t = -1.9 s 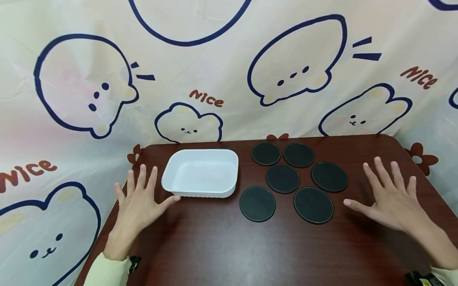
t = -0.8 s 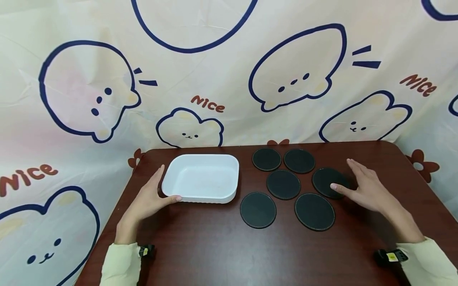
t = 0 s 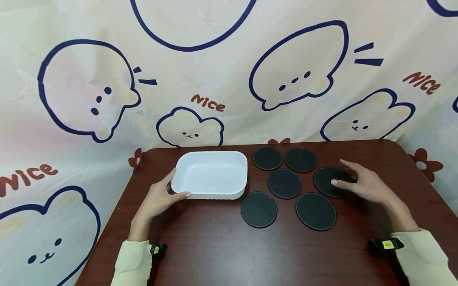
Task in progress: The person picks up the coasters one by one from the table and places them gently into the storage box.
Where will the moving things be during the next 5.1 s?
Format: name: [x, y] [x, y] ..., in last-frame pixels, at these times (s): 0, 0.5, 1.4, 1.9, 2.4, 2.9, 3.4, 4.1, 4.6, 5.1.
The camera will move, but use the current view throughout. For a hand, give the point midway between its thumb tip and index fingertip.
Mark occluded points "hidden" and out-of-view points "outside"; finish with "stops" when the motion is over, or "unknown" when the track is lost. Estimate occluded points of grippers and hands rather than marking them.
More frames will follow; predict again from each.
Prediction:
round black coaster: [332, 182] [332, 182] [334, 183] [338, 180] [338, 177] [334, 172] [326, 166] [299, 165] [280, 164] [261, 164]
right hand: [332, 171] [334, 168] [331, 173] [338, 172] [341, 168] [341, 164] [333, 159] [307, 156] [287, 156] [268, 155]

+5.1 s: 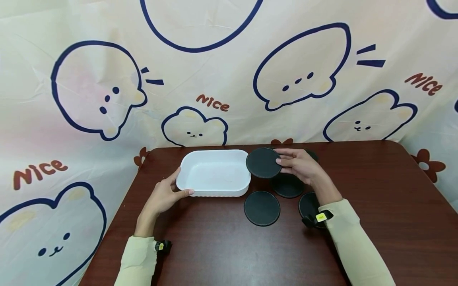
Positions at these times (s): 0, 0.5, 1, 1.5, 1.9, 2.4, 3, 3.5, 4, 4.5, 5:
round black coaster: [264, 163] [247, 163] [232, 165] [221, 168] [219, 171] [221, 172] [224, 173] [226, 178] stops
right hand: [272, 154] [255, 154] [239, 157] [227, 159] [225, 161] [225, 162] [223, 163] [227, 159] [241, 156] [260, 156] [280, 160]

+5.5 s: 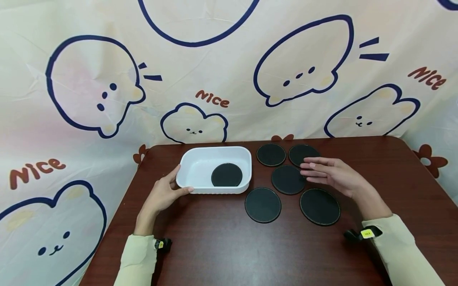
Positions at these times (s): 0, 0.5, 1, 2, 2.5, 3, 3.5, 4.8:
round black coaster: [320, 207] [320, 207] [320, 207] [322, 207] [324, 198] [323, 194] [317, 184] [281, 168]
right hand: [303, 163] [319, 169] [321, 179] [316, 198] [321, 188] [326, 181] [325, 175] [290, 159]

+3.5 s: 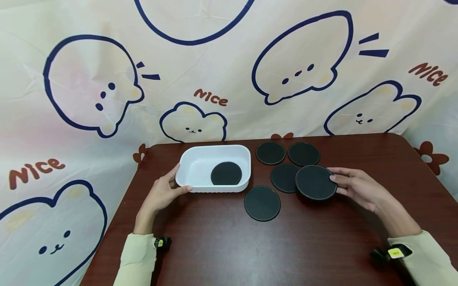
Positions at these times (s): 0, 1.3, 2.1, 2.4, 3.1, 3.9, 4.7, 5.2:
round black coaster: [316, 182] [281, 166] [251, 160] [239, 159] [220, 160] [228, 166] [232, 171] [229, 171]
right hand: [324, 173] [289, 157] [260, 152] [248, 150] [229, 151] [232, 154] [230, 149] [239, 147]

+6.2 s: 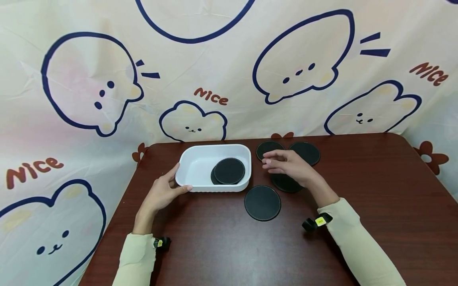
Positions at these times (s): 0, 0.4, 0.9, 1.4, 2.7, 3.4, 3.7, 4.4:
round black coaster: [263, 203] [263, 203] [263, 203] [263, 203] [265, 200] [268, 189] [266, 185] [266, 176]
right hand: [261, 159] [267, 169] [267, 181] [263, 185] [263, 188] [271, 179] [273, 175] [276, 169]

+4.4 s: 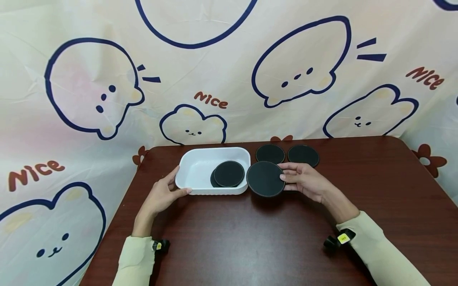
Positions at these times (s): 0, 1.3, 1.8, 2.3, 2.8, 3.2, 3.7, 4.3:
round black coaster: [266, 179] [251, 170] [236, 165] [225, 160] [227, 162] [228, 165] [231, 165] [232, 171]
right hand: [275, 171] [260, 162] [245, 158] [234, 154] [235, 154] [233, 156] [232, 154] [249, 146]

